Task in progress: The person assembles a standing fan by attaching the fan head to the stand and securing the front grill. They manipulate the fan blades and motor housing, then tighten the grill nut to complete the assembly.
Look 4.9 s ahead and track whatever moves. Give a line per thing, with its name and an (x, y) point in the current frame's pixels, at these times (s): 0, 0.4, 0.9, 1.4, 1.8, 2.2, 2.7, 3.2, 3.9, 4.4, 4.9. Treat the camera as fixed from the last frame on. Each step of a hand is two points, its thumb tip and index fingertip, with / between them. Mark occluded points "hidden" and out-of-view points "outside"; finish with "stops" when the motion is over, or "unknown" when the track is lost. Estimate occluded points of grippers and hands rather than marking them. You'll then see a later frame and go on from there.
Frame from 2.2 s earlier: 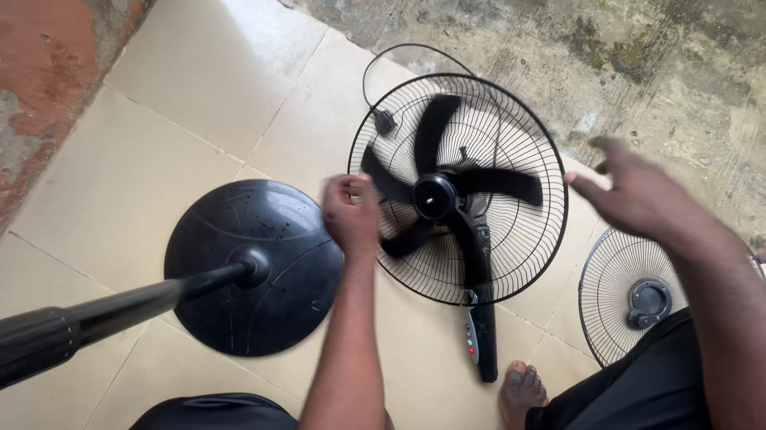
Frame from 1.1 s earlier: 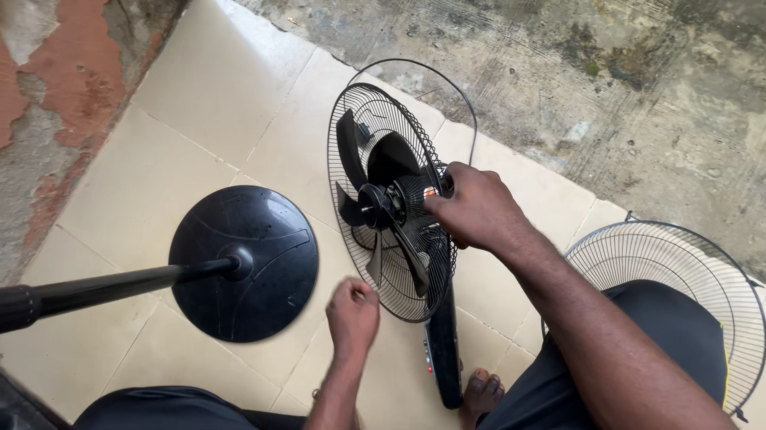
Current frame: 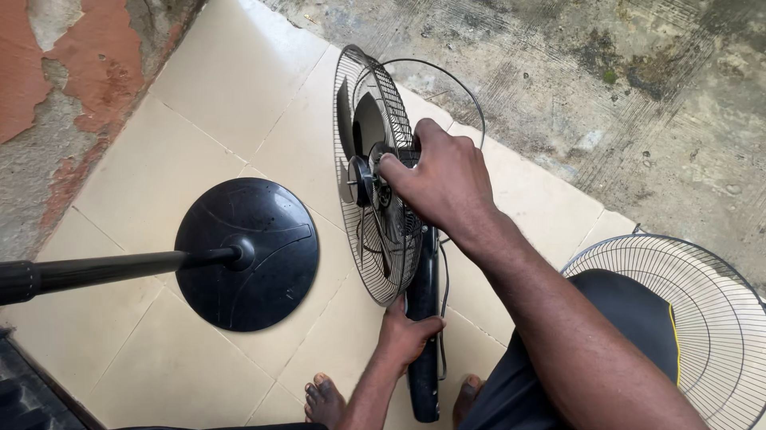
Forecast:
black fan head with rear grill and control column: (393, 201) (401, 195) (389, 179) (347, 195) (366, 191) (362, 190) (343, 173) (316, 195) (325, 221) (333, 221) (350, 223)
left hand: (442, 322)/(416, 284) (436, 314)/(424, 281) (403, 283)/(396, 262) (353, 286)/(359, 276) (386, 256)/(394, 263) (373, 240)/(387, 256) (345, 243)/(368, 265) (306, 286)/(345, 276) (293, 301)/(346, 288) (304, 306)/(356, 295) (361, 329)/(348, 295)
right hand: (387, 160)/(420, 155) (384, 140)/(407, 111) (420, 134)/(431, 126) (407, 176)/(425, 186) (384, 207)/(411, 213) (397, 215)/(415, 216) (396, 218)/(412, 215) (368, 205)/(380, 205) (353, 205)/(356, 236) (361, 211)/(364, 236) (360, 221)/(361, 246)

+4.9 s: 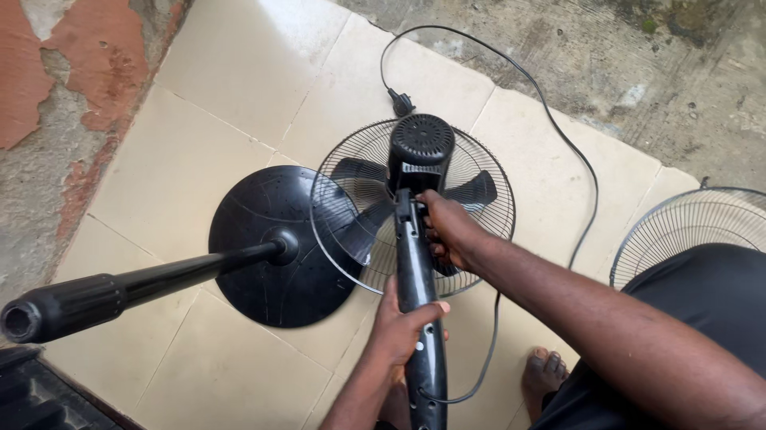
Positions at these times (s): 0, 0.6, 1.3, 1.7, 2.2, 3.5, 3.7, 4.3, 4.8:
black fan head with rear grill and control column: (413, 197) (411, 186) (418, 189) stops
left hand: (446, 308)/(416, 274) (451, 292)/(432, 268) (442, 302)/(422, 276) (445, 295)/(425, 279) (447, 296)/(422, 269) stops
right hand: (422, 194)/(427, 220) (425, 196)/(427, 203) (429, 213)/(436, 231) (440, 226)/(440, 212) (447, 221)/(441, 216) (441, 229)/(436, 218) (449, 216)/(446, 223) (437, 222)/(441, 231) (437, 222)/(443, 231)

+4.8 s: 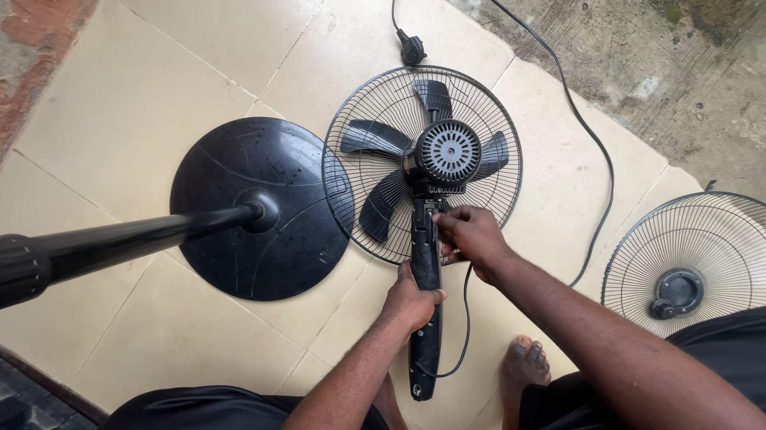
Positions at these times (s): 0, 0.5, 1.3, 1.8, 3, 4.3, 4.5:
left hand: (442, 294)/(416, 264) (442, 295)/(415, 263) (443, 294)/(415, 265) (443, 296)/(414, 266) (405, 214)/(409, 195) (285, 229)/(283, 218) (289, 230)/(286, 218)
right hand: (442, 217)/(444, 226) (444, 222)/(440, 211) (445, 217)/(443, 215) (442, 215)/(441, 214) (431, 238)/(449, 220) (433, 243)/(448, 222) (436, 238)/(451, 221)

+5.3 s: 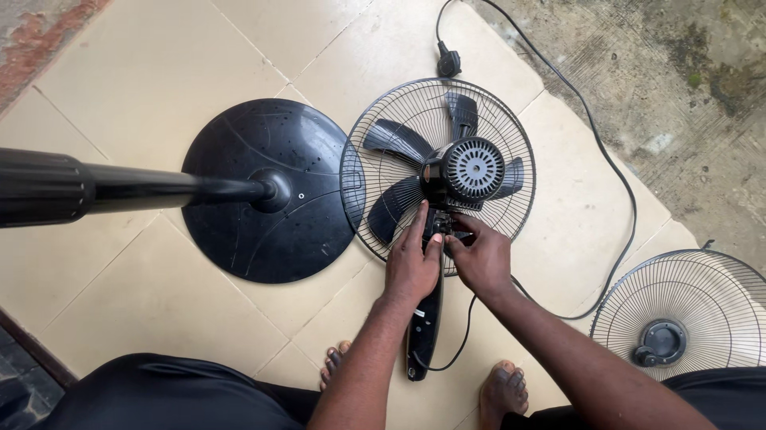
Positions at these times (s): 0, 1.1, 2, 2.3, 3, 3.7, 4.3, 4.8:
left hand: (440, 238)/(423, 199) (441, 234)/(424, 221) (439, 231)/(422, 217) (437, 232)/(419, 218) (440, 231)/(422, 218) (438, 233)/(423, 221) (440, 232)/(424, 216) (440, 229)/(422, 214)
right hand: (449, 236)/(455, 217) (453, 221)/(453, 225) (461, 226)/(454, 225) (456, 228)/(454, 218) (452, 228)/(451, 224) (458, 225)/(456, 225) (449, 230)/(452, 224) (454, 225)/(456, 224)

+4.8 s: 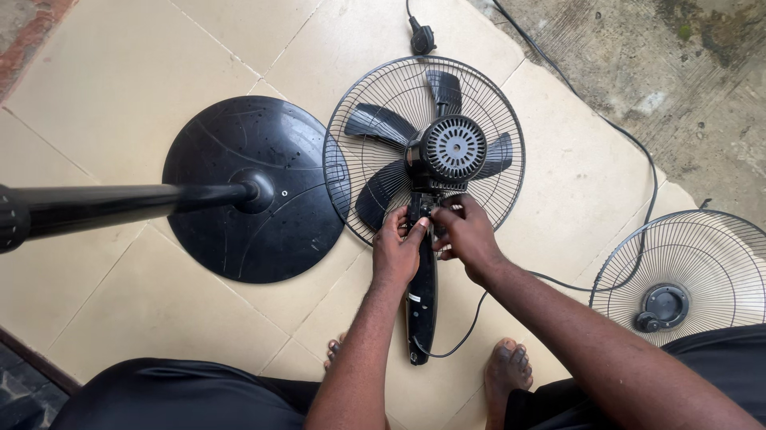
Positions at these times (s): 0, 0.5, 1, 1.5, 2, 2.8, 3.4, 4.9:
black fan head with rear grill and control column: (431, 172) (431, 173) (432, 173) (431, 173) (433, 174) (431, 172) (430, 173) (441, 191)
left hand: (425, 221)/(408, 207) (426, 222)/(409, 209) (426, 223)/(409, 209) (425, 222)/(409, 209) (423, 223)/(407, 210) (422, 220)/(407, 208) (423, 220)/(409, 207) (441, 253)/(413, 224)
right hand: (437, 217)/(440, 215) (442, 210)/(441, 223) (438, 215)/(437, 211) (436, 215)/(435, 215) (434, 214)/(437, 217) (433, 211)/(440, 217) (439, 208)/(437, 206) (451, 228)/(443, 217)

